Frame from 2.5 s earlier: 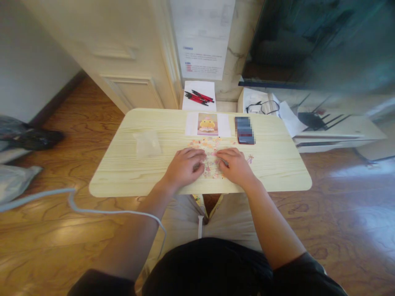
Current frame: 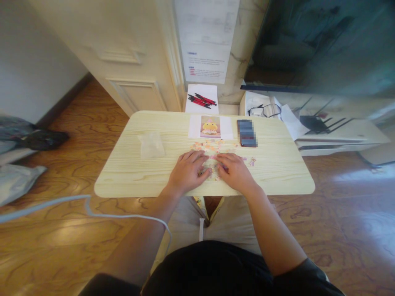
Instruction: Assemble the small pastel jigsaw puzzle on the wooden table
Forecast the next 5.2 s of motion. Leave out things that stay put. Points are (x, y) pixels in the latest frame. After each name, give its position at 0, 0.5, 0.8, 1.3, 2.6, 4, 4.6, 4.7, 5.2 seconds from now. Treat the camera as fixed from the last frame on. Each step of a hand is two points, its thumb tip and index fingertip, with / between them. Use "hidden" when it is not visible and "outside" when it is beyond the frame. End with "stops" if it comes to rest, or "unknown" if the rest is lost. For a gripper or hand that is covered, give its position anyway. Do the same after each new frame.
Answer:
left hand: (209, 169)/(210, 159) (209, 170)/(210, 160) (210, 170)/(210, 160) (210, 170)/(211, 160) (209, 170)/(211, 159) (193, 157)/(202, 154) (212, 170)/(215, 161) stops
right hand: (221, 166)/(213, 159) (221, 167)/(215, 160) (222, 167)/(215, 160) (222, 167)/(215, 162) (223, 166)/(217, 162) (227, 167)/(223, 164) (224, 162)/(222, 162) (225, 158)/(223, 158) (221, 153)/(215, 154)

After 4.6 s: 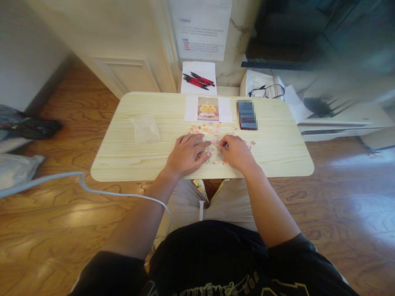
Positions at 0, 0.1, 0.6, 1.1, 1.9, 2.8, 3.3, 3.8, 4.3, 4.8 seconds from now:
left hand: (209, 154)/(212, 145) (210, 155)/(213, 145) (210, 155)/(213, 146) (211, 156)/(213, 146) (211, 157)/(213, 146) (211, 157)/(213, 145) (190, 141)/(193, 131) (171, 132)/(186, 133) (174, 133)/(183, 133) (178, 145)/(178, 131)
right hand: (222, 146)/(220, 146) (223, 141)/(221, 142) (219, 137)/(213, 138) (218, 137)/(212, 139) (218, 139)/(210, 140) (221, 141)/(213, 141) (223, 147)/(214, 144) (218, 160)/(209, 157) (202, 167)/(193, 164) (198, 147)/(196, 145)

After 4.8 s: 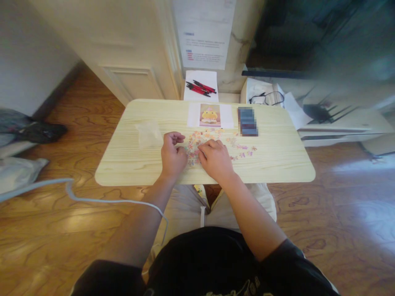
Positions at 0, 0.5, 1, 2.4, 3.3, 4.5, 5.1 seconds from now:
pale pastel jigsaw piece: hidden (189, 145) (192, 145) (194, 145) (221, 141) (214, 137) hidden
left hand: (181, 150)/(181, 137) (183, 150)/(181, 139) (184, 150)/(185, 141) (188, 150)/(189, 142) (208, 164)/(219, 152) (202, 154)/(207, 148) (200, 153)/(204, 148)
right hand: (200, 152)/(198, 150) (192, 146)/(192, 147) (196, 147)/(196, 147) (199, 146)/(195, 144) (226, 142)/(221, 139) (221, 141)/(213, 139) (210, 140)/(209, 139)

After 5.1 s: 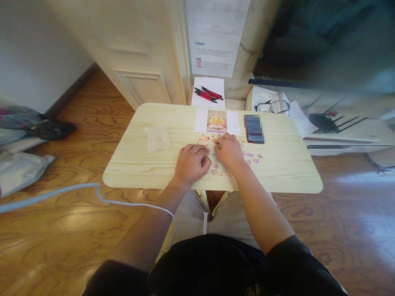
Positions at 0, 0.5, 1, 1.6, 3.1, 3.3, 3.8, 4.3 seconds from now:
left hand: (207, 158)/(210, 153) (202, 154)/(207, 149) (204, 156)/(210, 152) (203, 157)/(210, 153) (208, 161)/(215, 153) (208, 161)/(216, 153) (215, 165)/(218, 153) (218, 166)/(219, 153)
right hand: (217, 145)/(215, 144) (223, 147)/(217, 147) (221, 152)/(213, 151) (220, 154)/(211, 152) (226, 159)/(221, 155) (225, 161)/(220, 155) (240, 157)/(232, 149) (226, 159)/(228, 147)

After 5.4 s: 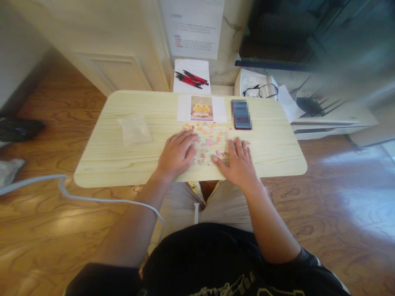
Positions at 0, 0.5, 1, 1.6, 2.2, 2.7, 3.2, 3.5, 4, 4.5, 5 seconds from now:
left hand: (195, 148)/(200, 137) (176, 137)/(187, 130) (193, 155)/(198, 136) (195, 155)/(199, 138) (188, 151)/(192, 132) (168, 141)/(173, 133) (170, 139)/(176, 134) (175, 139)/(180, 134) (197, 155)/(198, 134) (203, 156)/(204, 143) (204, 157)/(206, 146)
right hand: (215, 160)/(229, 141) (214, 157)/(220, 139) (224, 155)/(220, 142) (223, 163)/(213, 159) (208, 166)/(204, 158) (196, 162)/(196, 159) (196, 166)/(193, 167) (218, 155)/(214, 153) (218, 158)/(220, 141) (214, 158)/(216, 143) (212, 161)/(213, 145)

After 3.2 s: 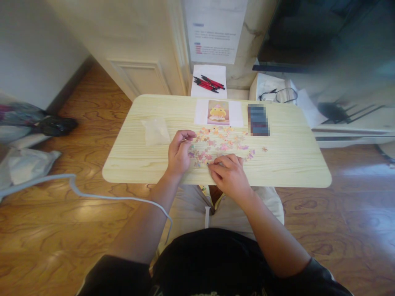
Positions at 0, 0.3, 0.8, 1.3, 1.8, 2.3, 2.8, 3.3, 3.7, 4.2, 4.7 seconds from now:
left hand: (189, 141)/(194, 137) (194, 141)/(198, 137) (213, 158)/(215, 137) (218, 160)/(220, 146) (219, 160)/(222, 149) (216, 157)/(217, 140) (212, 151)/(217, 141) (213, 152)/(217, 142) (215, 156)/(218, 144) (213, 151)/(215, 140) (213, 151)/(216, 142)
right hand: (212, 169)/(208, 170) (234, 159)/(229, 157) (234, 162)/(236, 145) (230, 162)/(232, 147) (228, 165)/(230, 149) (247, 154)/(245, 142) (262, 153)/(259, 143) (261, 154)/(258, 144) (255, 156)/(248, 148) (252, 156)/(246, 149) (249, 157)/(243, 149)

